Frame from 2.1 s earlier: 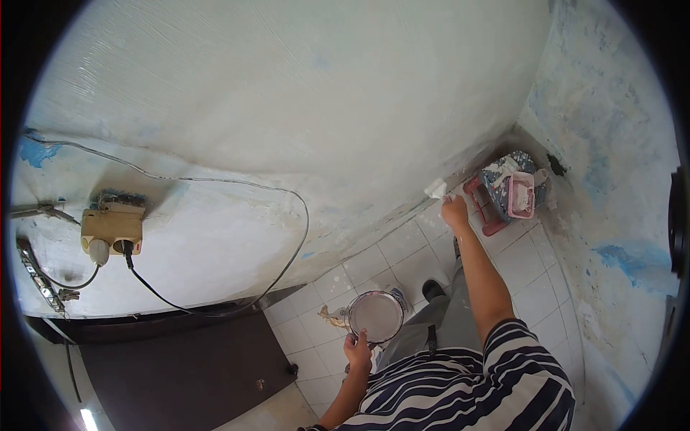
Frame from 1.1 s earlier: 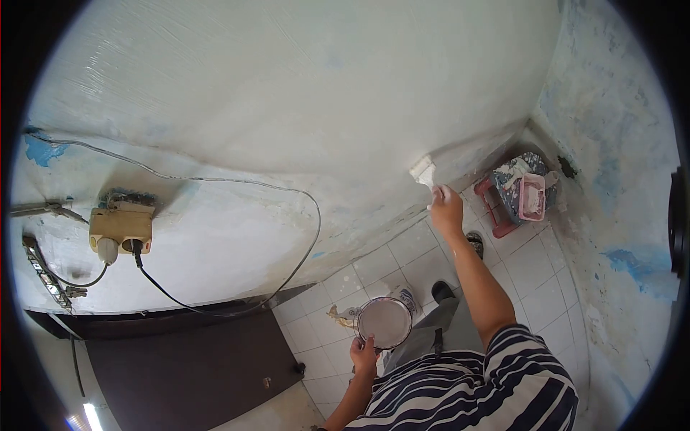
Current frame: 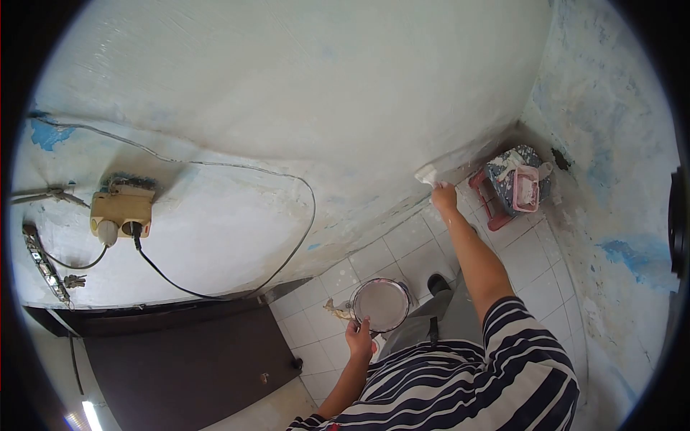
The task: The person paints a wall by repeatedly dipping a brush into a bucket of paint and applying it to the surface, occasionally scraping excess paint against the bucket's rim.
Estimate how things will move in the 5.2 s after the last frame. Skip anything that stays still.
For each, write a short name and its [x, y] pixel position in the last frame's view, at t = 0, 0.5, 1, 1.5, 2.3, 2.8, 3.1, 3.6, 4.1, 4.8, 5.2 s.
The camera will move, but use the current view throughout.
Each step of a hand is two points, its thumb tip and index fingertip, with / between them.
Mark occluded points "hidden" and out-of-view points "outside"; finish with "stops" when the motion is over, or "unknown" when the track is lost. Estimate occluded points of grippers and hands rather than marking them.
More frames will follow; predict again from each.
white paint brush: [430, 178] [406, 163] [421, 174] [416, 190] [404, 189] [404, 180] [392, 191] [466, 195] [509, 214] [545, 205] [542, 195]
small blue paint bucket: [379, 305] [378, 303] [376, 315] [383, 307] [381, 308] [378, 313] [377, 301] [404, 263] [459, 220] [502, 192] [507, 185]
left hand: [367, 317]/[364, 326] [366, 316]/[363, 324] [365, 327]/[361, 336] [370, 320]/[366, 330] [368, 322]/[367, 329] [366, 326]/[365, 329] [365, 314]/[364, 316] [387, 277]/[386, 279] [444, 248]/[433, 237] [492, 233]/[471, 217] [499, 228]/[464, 209]
right hand: [436, 182]/[435, 185] [426, 183]/[419, 180] [425, 174]/[429, 180] [425, 204]/[423, 204] [416, 205]/[417, 201] [408, 186]/[409, 192] [415, 217]/[407, 220] [502, 218]/[497, 213] [544, 212]/[536, 200] [552, 219]/[552, 207] [550, 208]/[549, 192]

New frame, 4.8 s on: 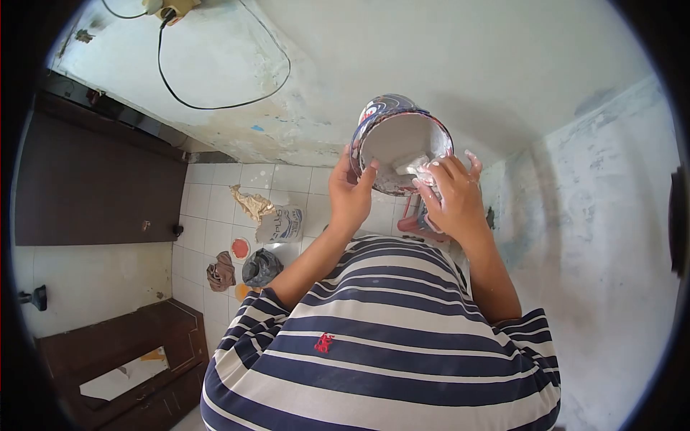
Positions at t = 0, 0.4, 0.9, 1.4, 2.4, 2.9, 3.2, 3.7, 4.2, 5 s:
white paint brush: [422, 169] [423, 160] [429, 161] [454, 165] [441, 174] [437, 171] [433, 176] [440, 175] [440, 169] [436, 172]
small blue paint bucket: [401, 147] [406, 141] [414, 142] [418, 161] [438, 185] [430, 183] [426, 185] [426, 185] [425, 178] [407, 169]
left hand: [375, 165]/[369, 146] [380, 160]/[366, 134] [388, 160]/[375, 133] [393, 168]/[390, 164] [417, 184]/[414, 174] [410, 185]/[406, 174] [406, 187]/[403, 177] [406, 187]/[402, 177] [404, 185]/[398, 170] [383, 175]/[379, 166]
right hand: [422, 184]/[426, 173] [424, 173]/[429, 162] [431, 171]/[437, 161] [471, 168]/[476, 165] [438, 178]/[441, 171] [432, 174]/[436, 166] [429, 181]/[433, 174] [439, 175]/[444, 169] [442, 171]/[447, 166] [455, 177]/[457, 169]

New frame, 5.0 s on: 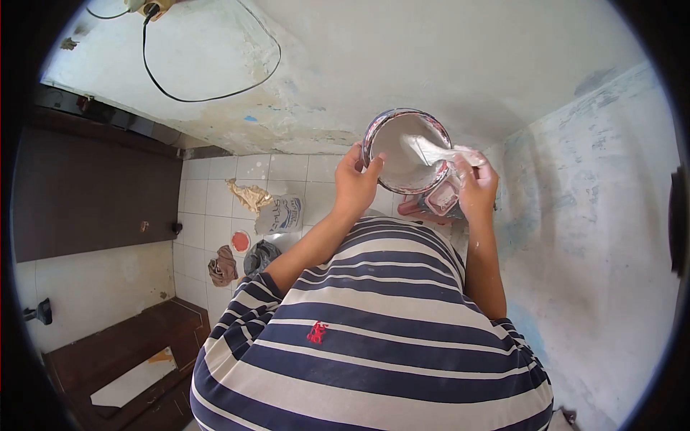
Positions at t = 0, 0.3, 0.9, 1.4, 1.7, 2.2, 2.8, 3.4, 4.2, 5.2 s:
white paint brush: [437, 153] [388, 168] [355, 145] [342, 151] [340, 155] [338, 150] [333, 155] [351, 139] [344, 132] [355, 137]
small blue paint bucket: [406, 151] [383, 137] [349, 141] [338, 150] [333, 153] [337, 150] [331, 155] [338, 150] [333, 143] [343, 137]
left hand: [382, 157]/[378, 149] [356, 141]/[355, 136] [325, 144]/[325, 137] [316, 152]/[318, 141] [314, 155]/[315, 146] [315, 153]/[316, 144] [310, 156]/[311, 146] [314, 153]/[316, 147] [316, 154]/[313, 135] [321, 142]/[319, 127]
right hand: [457, 157]/[459, 149] [390, 176]/[390, 165] [358, 148]/[366, 141] [341, 150]/[348, 147] [337, 154]/[343, 151] [341, 145]/[348, 143] [332, 150]/[337, 149] [353, 153]/[358, 144] [343, 154]/[340, 140] [365, 146]/[371, 138]

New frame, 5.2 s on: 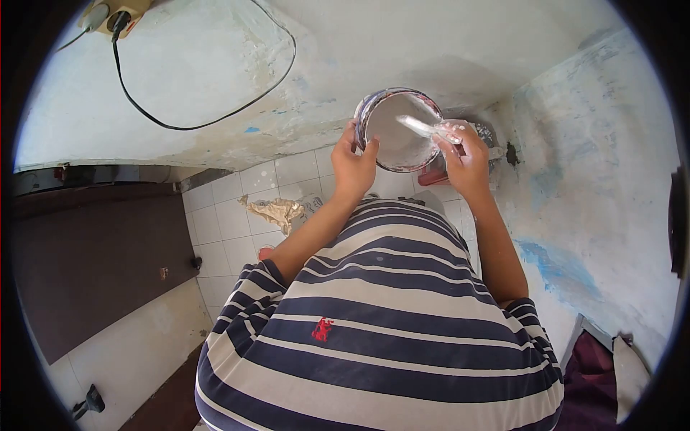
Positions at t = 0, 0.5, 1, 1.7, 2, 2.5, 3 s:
white paint brush: [426, 129] [468, 125] [545, 114] [566, 108] [588, 78] [623, 62] hidden
small blue paint bucket: [399, 129] [455, 114] [505, 113] [516, 122] [505, 110] [469, 127] [477, 132]
left hand: [376, 138]/[366, 123] [432, 125]/[415, 105] [489, 125]/[479, 116] [503, 129]/[500, 130] [487, 113]/[484, 120] [445, 131]/[441, 137] [450, 133]/[448, 143]
right hand: [440, 138]/[444, 128] [477, 134]/[475, 124] [567, 121]/[562, 113] [586, 124]/[579, 120] [605, 107]/[601, 101] [642, 106]/[635, 93] unknown

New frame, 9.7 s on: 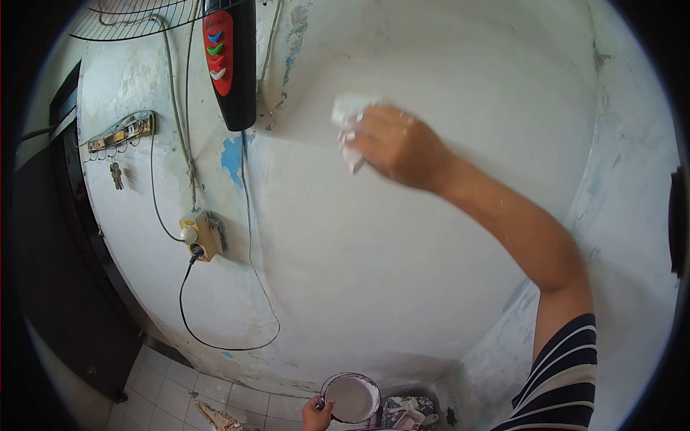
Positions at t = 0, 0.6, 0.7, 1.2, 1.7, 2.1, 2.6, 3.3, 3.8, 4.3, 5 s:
white paint brush: [351, 124] [365, 53] [349, 125] [408, 332] [427, 385] [430, 395] [430, 392] [435, 381] [392, 388] [337, 379] [315, 369]
small blue paint bucket: [350, 398] [348, 399] [349, 400] [365, 397] [401, 388] [418, 389] [424, 387] [407, 393] [370, 383] [330, 373] [313, 361]
left hand: [332, 401]/[327, 399] [330, 402]/[326, 402] [332, 404]/[329, 404] [346, 402]/[343, 398] [384, 395]/[375, 387] [401, 399]/[390, 389] [408, 399]/[396, 388] [390, 407]/[385, 402] [350, 396]/[340, 385] [310, 385]/[300, 370] [294, 372]/[285, 358]
right hand: [354, 144]/[349, 136] [372, 66]/[364, 65] [354, 146]/[344, 145] [429, 334]/[428, 325] [435, 388]/[434, 382] [433, 398]/[430, 392] [434, 394]/[433, 387] [452, 371]/[449, 367] [398, 392]/[397, 384] [343, 384]/[343, 375] [319, 374]/[321, 364]

